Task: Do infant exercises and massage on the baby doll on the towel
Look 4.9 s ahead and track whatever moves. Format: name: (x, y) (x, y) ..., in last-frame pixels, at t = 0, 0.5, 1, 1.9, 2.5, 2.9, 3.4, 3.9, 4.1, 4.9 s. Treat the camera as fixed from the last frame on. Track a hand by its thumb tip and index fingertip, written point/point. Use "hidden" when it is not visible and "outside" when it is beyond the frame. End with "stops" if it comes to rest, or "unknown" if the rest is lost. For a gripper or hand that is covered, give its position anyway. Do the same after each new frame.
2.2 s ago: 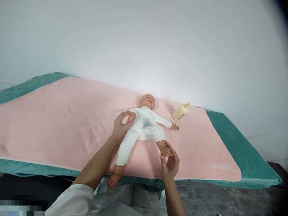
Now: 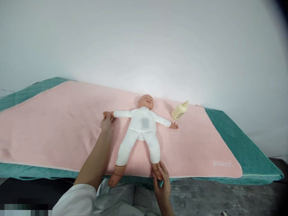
left hand: (109, 112)/(110, 114) (112, 111)/(110, 113) (133, 122)/(133, 118) (136, 126)/(140, 124) (120, 113)/(118, 110) (108, 111)/(109, 113) (109, 112)/(108, 114) (126, 117)/(122, 112) (134, 123)/(134, 120) (135, 127)/(139, 126)
right hand: (157, 175)/(158, 168) (160, 175)/(165, 169) (162, 152)/(169, 145) (153, 140)/(159, 132) (163, 161)/(169, 152) (159, 177)/(165, 168) (157, 176)/(161, 166) (165, 170)/(172, 160) (165, 160)/(172, 152) (153, 140)/(160, 134)

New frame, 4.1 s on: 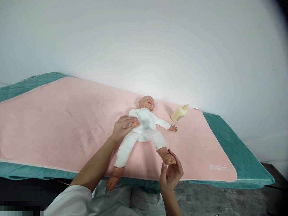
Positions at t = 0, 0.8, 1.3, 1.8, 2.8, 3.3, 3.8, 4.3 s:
left hand: (135, 124)/(135, 120) (136, 128)/(140, 127) (133, 121)/(133, 117) (114, 112)/(112, 110) (111, 111)/(111, 113) (131, 120)/(128, 115) (137, 133)/(139, 126) (138, 132)/(140, 126)
right hand: (165, 163)/(172, 155) (154, 142)/(161, 136) (163, 152)/(169, 145) (162, 170)/(169, 160) (159, 178)/(162, 168) (165, 161)/(172, 152) (155, 145)/(161, 137) (154, 144)/(160, 136)

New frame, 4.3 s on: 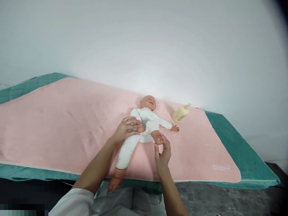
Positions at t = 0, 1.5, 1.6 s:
left hand: (139, 133)/(141, 126) (104, 114)/(109, 113) (104, 116)/(108, 115)
right hand: (156, 145)/(162, 137) (153, 181)/(158, 172) (153, 181)/(159, 172)

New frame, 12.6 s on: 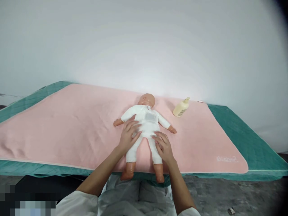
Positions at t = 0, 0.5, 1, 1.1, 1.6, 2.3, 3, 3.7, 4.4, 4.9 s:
left hand: (141, 130)/(142, 125) (145, 133)/(148, 133) (145, 134)/(148, 133) (145, 134)/(148, 133) (146, 133)/(149, 130) (146, 132)/(148, 130) (145, 132)/(149, 126) (145, 131)/(149, 126) (148, 126)/(150, 125) (147, 123)/(149, 123)
right hand: (157, 142)/(152, 137) (157, 138)/(151, 134) (156, 135)/(150, 133) (157, 133)/(151, 132) (157, 132)/(151, 131) (154, 131)/(149, 131) (154, 131)/(150, 125) (154, 129)/(150, 124) (151, 122)/(147, 123) (152, 122)/(148, 123)

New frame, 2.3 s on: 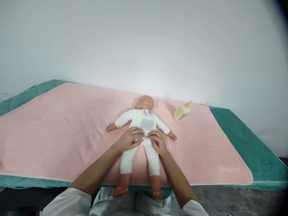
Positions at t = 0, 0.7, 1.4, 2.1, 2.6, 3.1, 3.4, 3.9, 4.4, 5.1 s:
left hand: (143, 140)/(146, 137) (142, 140)/(147, 133) (142, 139)/(147, 133) (146, 134)/(148, 132) (144, 130)/(147, 130) (142, 131)/(147, 123) (142, 131)/(147, 124) (141, 128)/(145, 124) (142, 124)/(145, 122) (140, 122)/(143, 120)
right hand: (153, 139)/(147, 138) (153, 139)/(148, 132) (153, 137)/(149, 131) (150, 129)/(145, 129) (150, 129)/(146, 129) (153, 130)/(148, 125) (152, 129)/(147, 123) (152, 128)/(148, 123) (150, 127)/(150, 119) (166, 119)/(158, 121)

